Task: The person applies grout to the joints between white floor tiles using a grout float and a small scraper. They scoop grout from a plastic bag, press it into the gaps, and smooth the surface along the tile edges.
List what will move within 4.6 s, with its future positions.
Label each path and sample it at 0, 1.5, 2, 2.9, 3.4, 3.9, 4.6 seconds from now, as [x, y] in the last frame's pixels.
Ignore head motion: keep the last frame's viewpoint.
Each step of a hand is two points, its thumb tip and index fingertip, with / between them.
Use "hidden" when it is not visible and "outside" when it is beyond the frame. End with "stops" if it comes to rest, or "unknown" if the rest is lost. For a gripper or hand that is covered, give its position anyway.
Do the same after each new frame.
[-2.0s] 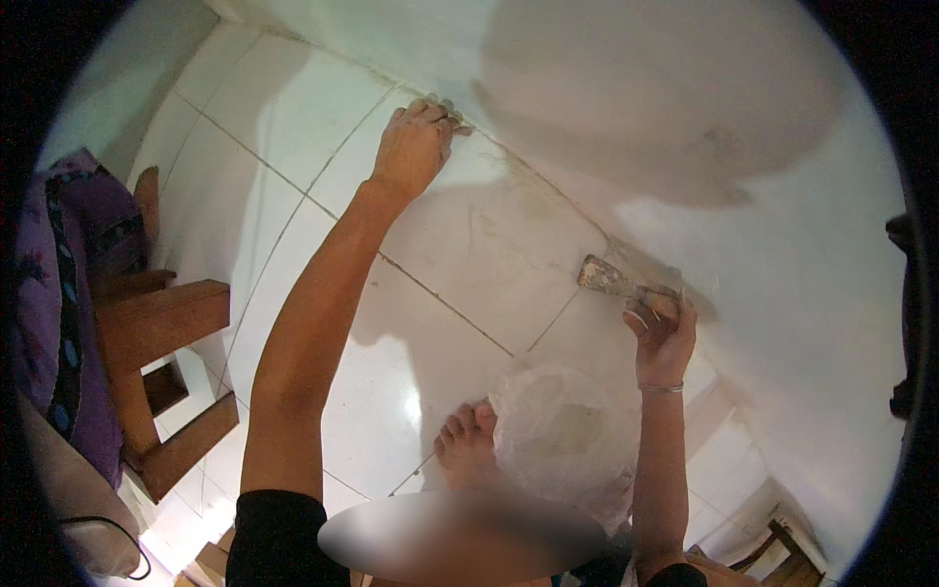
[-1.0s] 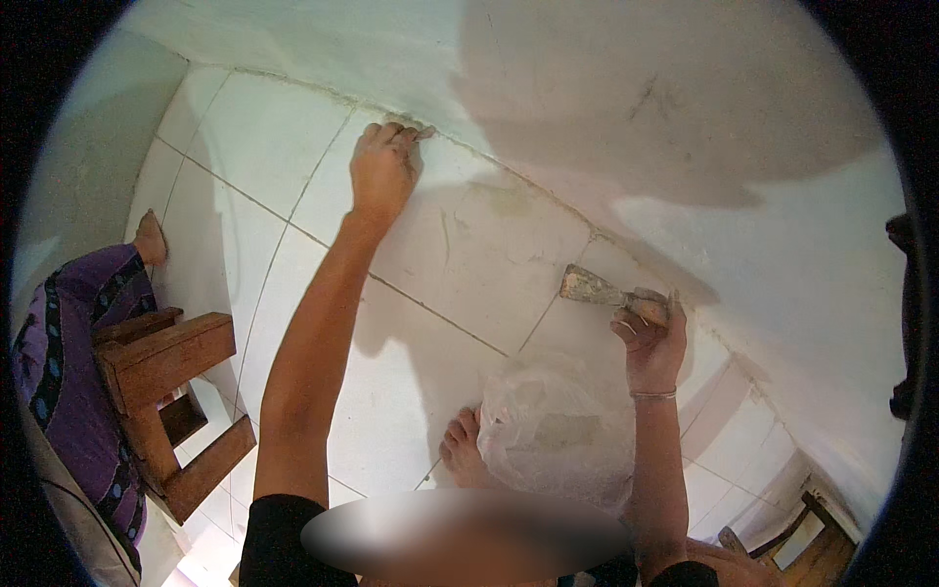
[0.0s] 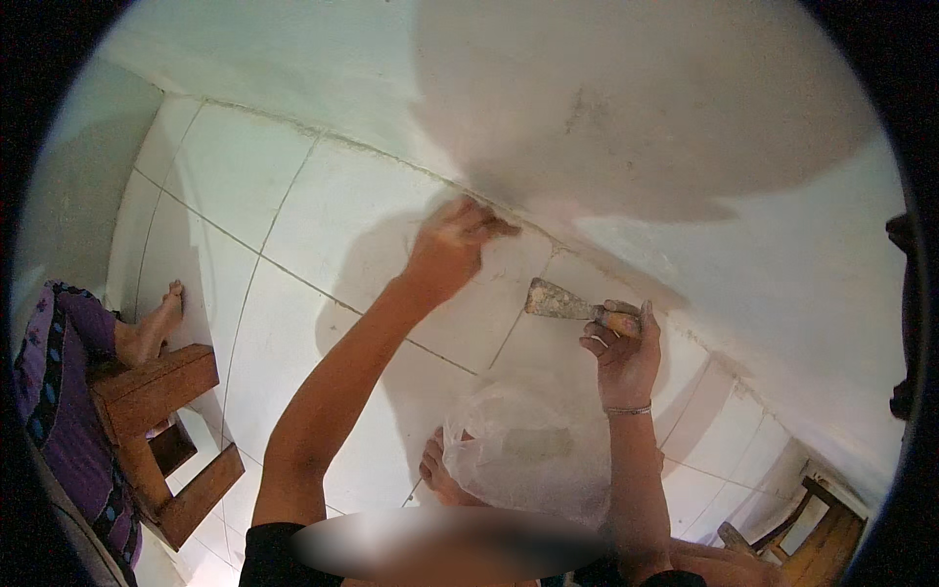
small grout float: [496, 223] [355, 204] [385, 205] [490, 236] [435, 241] [440, 269] [445, 274]
scraper with orange handle: [588, 311] [605, 300] [595, 298] [573, 282] [562, 266] [578, 294] [581, 303]
left hand: [472, 232]/[504, 223] [353, 209]/[359, 194] [379, 215]/[391, 195] [472, 249]/[492, 227] [419, 257]/[433, 235] [432, 286]/[436, 256] [424, 294]/[450, 282]
right hand: [651, 305]/[612, 304] [640, 302]/[630, 299] [632, 303]/[619, 301] [608, 285]/[597, 284] [595, 262]/[586, 267] [614, 292]/[604, 291] [615, 297]/[605, 295]

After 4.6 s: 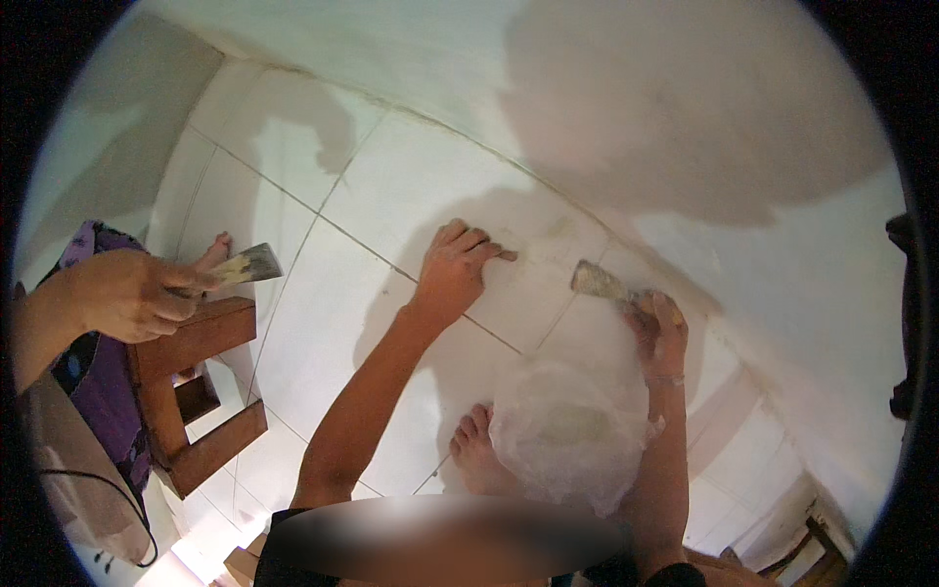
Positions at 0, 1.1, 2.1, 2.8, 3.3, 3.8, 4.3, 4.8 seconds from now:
small grout float: [500, 254] hidden [517, 261] [491, 295] [475, 288] [477, 284] [459, 244] [448, 221]
scraper with orange handle: [628, 298] [346, 141] [346, 141] [333, 131] [152, 172] [110, 131] hidden hidden
scraper with grout-stained handle: [217, 276] [228, 245] [649, 287] [354, 68] [160, 134] [185, 100] [662, 318] [642, 282]
left hand: [478, 271]/[505, 262] [498, 370]/[509, 353] [500, 276]/[526, 261] [481, 315]/[499, 289] [485, 317]/[485, 290] [476, 311]/[479, 292] [455, 257]/[461, 237] [450, 227]/[453, 209]
right hand: [660, 296]/[650, 294] [275, 248]/[265, 222] [605, 279]/[604, 269] [316, 131]/[353, 136] [155, 186]/[195, 172] [157, 153]/[211, 140] [653, 299]/[643, 305] [662, 287]/[658, 284]

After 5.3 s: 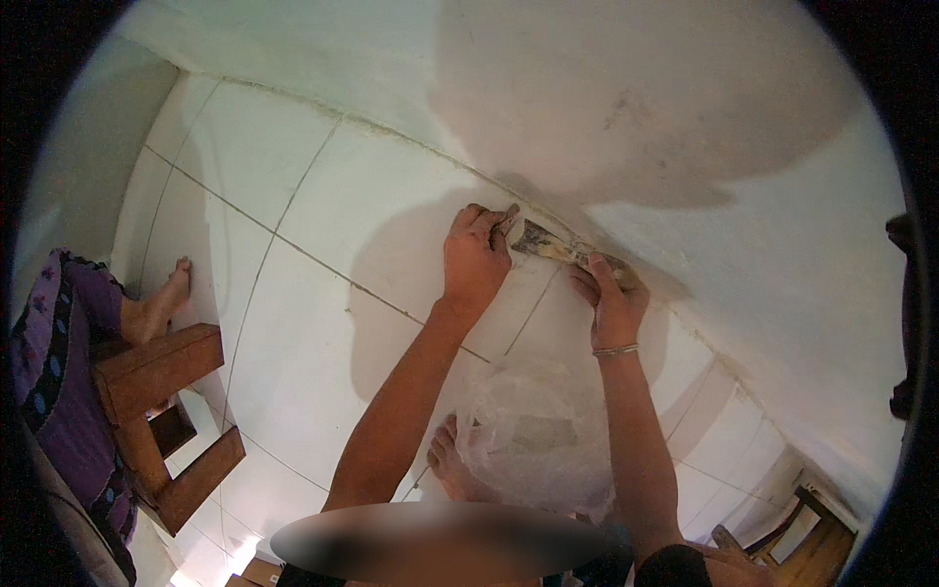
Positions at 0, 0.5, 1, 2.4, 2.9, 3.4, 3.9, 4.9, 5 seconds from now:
small grout float: [503, 222] [478, 230] [440, 246] [498, 251] [467, 287] [459, 208] [485, 202] [535, 305] [532, 279]
scraper with grout-stained handle: [572, 255] [602, 275] [632, 439] [576, 284] [656, 415] [599, 275] [588, 251] [632, 289] [627, 292]
left hand: [495, 232]/[504, 216] [481, 233]/[479, 221] [442, 254]/[437, 246] [500, 259]/[498, 249] [463, 300]/[458, 280] [453, 213]/[456, 205] [476, 210]/[490, 201] [528, 326]/[548, 299] [522, 298]/[542, 274]
right hand: [595, 256]/[592, 258] [639, 278]/[623, 271] [654, 455]/[665, 432] [606, 290]/[604, 292] [684, 423]/[688, 413] [621, 283]/[619, 278] [609, 263]/[614, 255] [661, 301]/[667, 290] [658, 303]/[663, 293]

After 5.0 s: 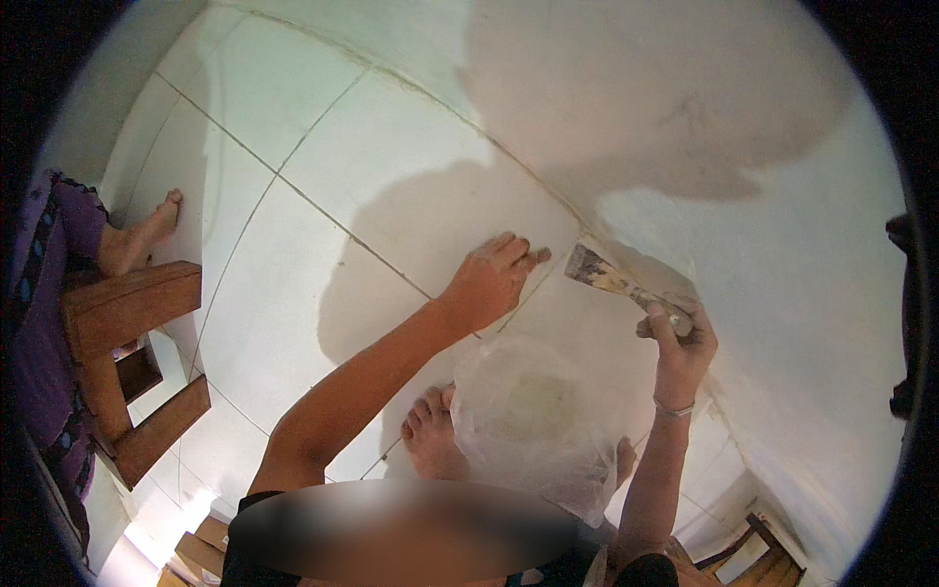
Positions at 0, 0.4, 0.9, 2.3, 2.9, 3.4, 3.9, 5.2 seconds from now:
small grout float: [536, 260] [437, 204] [490, 252] [408, 213] [494, 158] [517, 113] [564, 143] [531, 154]
scraper with grout-stained handle: [628, 291] [602, 286] [556, 280] [782, 464] [727, 467] [664, 291] [654, 267] [674, 278]
left hand: [522, 277]/[546, 257] [436, 215]/[438, 205] [490, 259]/[488, 252] [418, 217]/[423, 205] [505, 162]/[503, 153] [507, 122]/[519, 116] [543, 156]/[573, 152] [522, 159]/[544, 152]
right hand: [656, 307]/[661, 299] [624, 295]/[625, 289] [577, 288]/[577, 287] [793, 481]/[792, 479] [744, 476]/[742, 470] [684, 306]/[679, 299] [659, 268]/[658, 266] [672, 285]/[673, 282]

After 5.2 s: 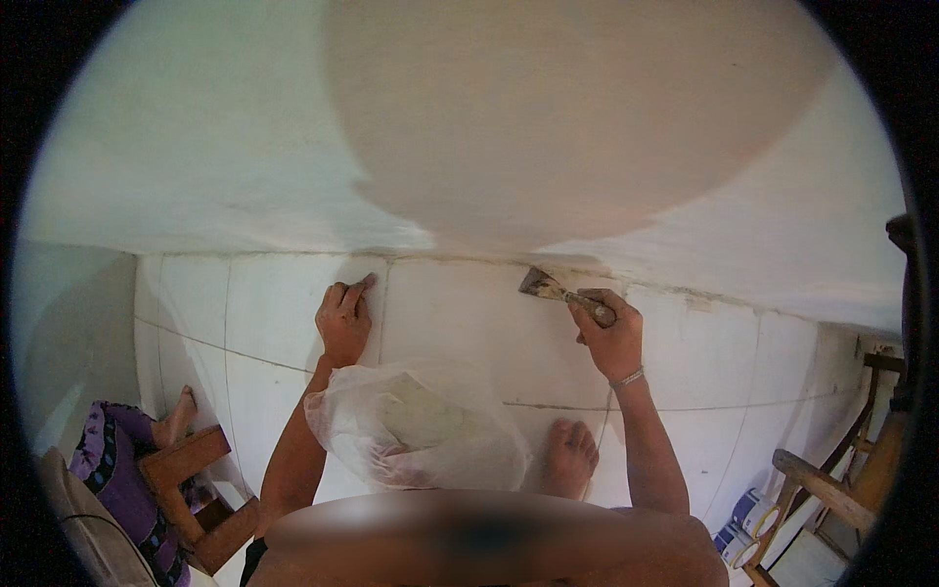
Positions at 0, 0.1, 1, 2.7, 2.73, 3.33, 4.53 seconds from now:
small grout float: [362, 289] [364, 287] [363, 291] [366, 294] [366, 294] [368, 290] [427, 290]
scraper with grout-stained handle: [566, 296] [532, 295] [573, 304] [612, 294] [613, 295] [507, 287] [489, 294]
left hand: [361, 297]/[369, 280] [361, 296]/[369, 278] [357, 298]/[365, 281] [362, 301]/[370, 280] [362, 302]/[371, 280] [372, 292]/[370, 284] [433, 288]/[427, 287]
right hand: [565, 308]/[572, 299] [542, 306]/[548, 293] [581, 314]/[591, 307] [622, 290]/[622, 297] [626, 292]/[626, 299] [536, 278]/[538, 287] [522, 287]/[516, 298]

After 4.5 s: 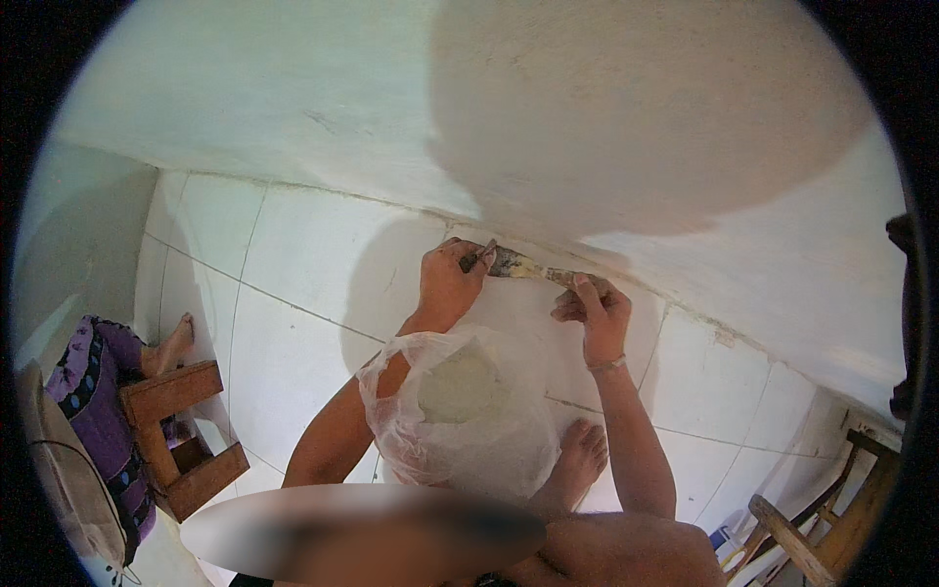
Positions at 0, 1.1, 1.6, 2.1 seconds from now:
small grout float: [481, 255] [389, 275] hidden hidden
scraper with grout-stained handle: [546, 273] [608, 289] [600, 390] hidden
left hand: [489, 255]/[481, 252] [388, 264]/[386, 262] [396, 386]/[399, 387] [410, 372]/[399, 375]
right hand: [580, 274]/[570, 283] [645, 297]/[636, 307] [616, 356]/[606, 358] [528, 393]/[530, 382]

